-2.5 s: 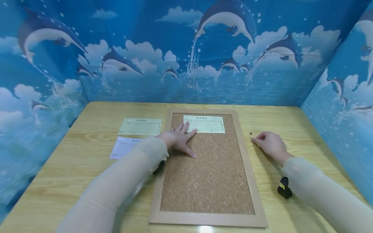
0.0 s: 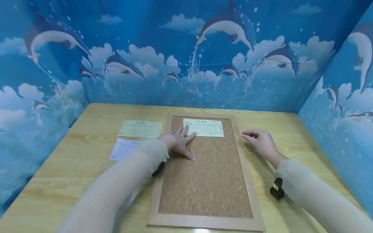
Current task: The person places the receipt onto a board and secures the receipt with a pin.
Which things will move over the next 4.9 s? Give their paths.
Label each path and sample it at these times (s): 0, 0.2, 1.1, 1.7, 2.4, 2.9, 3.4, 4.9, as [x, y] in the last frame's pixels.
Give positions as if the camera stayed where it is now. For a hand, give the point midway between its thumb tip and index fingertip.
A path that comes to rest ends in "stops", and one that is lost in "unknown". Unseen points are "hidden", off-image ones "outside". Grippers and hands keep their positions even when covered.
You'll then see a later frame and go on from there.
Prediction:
small metal thumbtack: [241, 135] [237, 134] [227, 129] [221, 125] [216, 121] [211, 120] [208, 119] [205, 118]
right hand: [241, 135] [238, 135] [227, 130] [221, 126] [215, 122] [211, 121] [208, 119] [205, 118]

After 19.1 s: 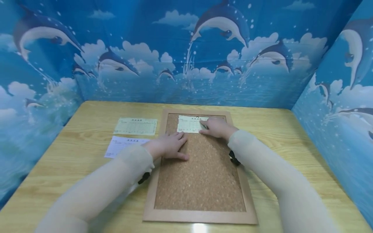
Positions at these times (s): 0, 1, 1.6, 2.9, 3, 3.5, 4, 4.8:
left hand: [188, 147] [181, 149] [170, 148] [142, 149] [141, 149] [136, 150] [125, 147] [115, 148]
right hand: [198, 127] [198, 136] [196, 141] [185, 145] [184, 145] [181, 146] [172, 149] [156, 149]

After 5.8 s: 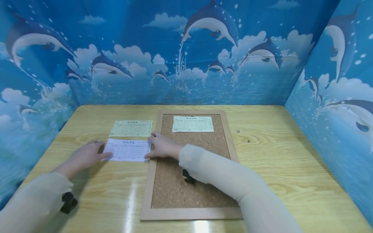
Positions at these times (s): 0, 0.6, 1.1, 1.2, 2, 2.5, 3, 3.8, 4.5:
white paper receipt: [126, 150] [127, 150] [124, 152] [124, 151] [126, 148] [131, 148] [135, 147] [144, 146] [149, 144]
left hand: [107, 149] [109, 153] [104, 152] [103, 152] [107, 153] [111, 152] [115, 152] [121, 148] [126, 144]
right hand: [145, 148] [148, 155] [146, 152] [145, 149] [149, 144] [154, 143] [158, 141] [166, 141] [171, 140]

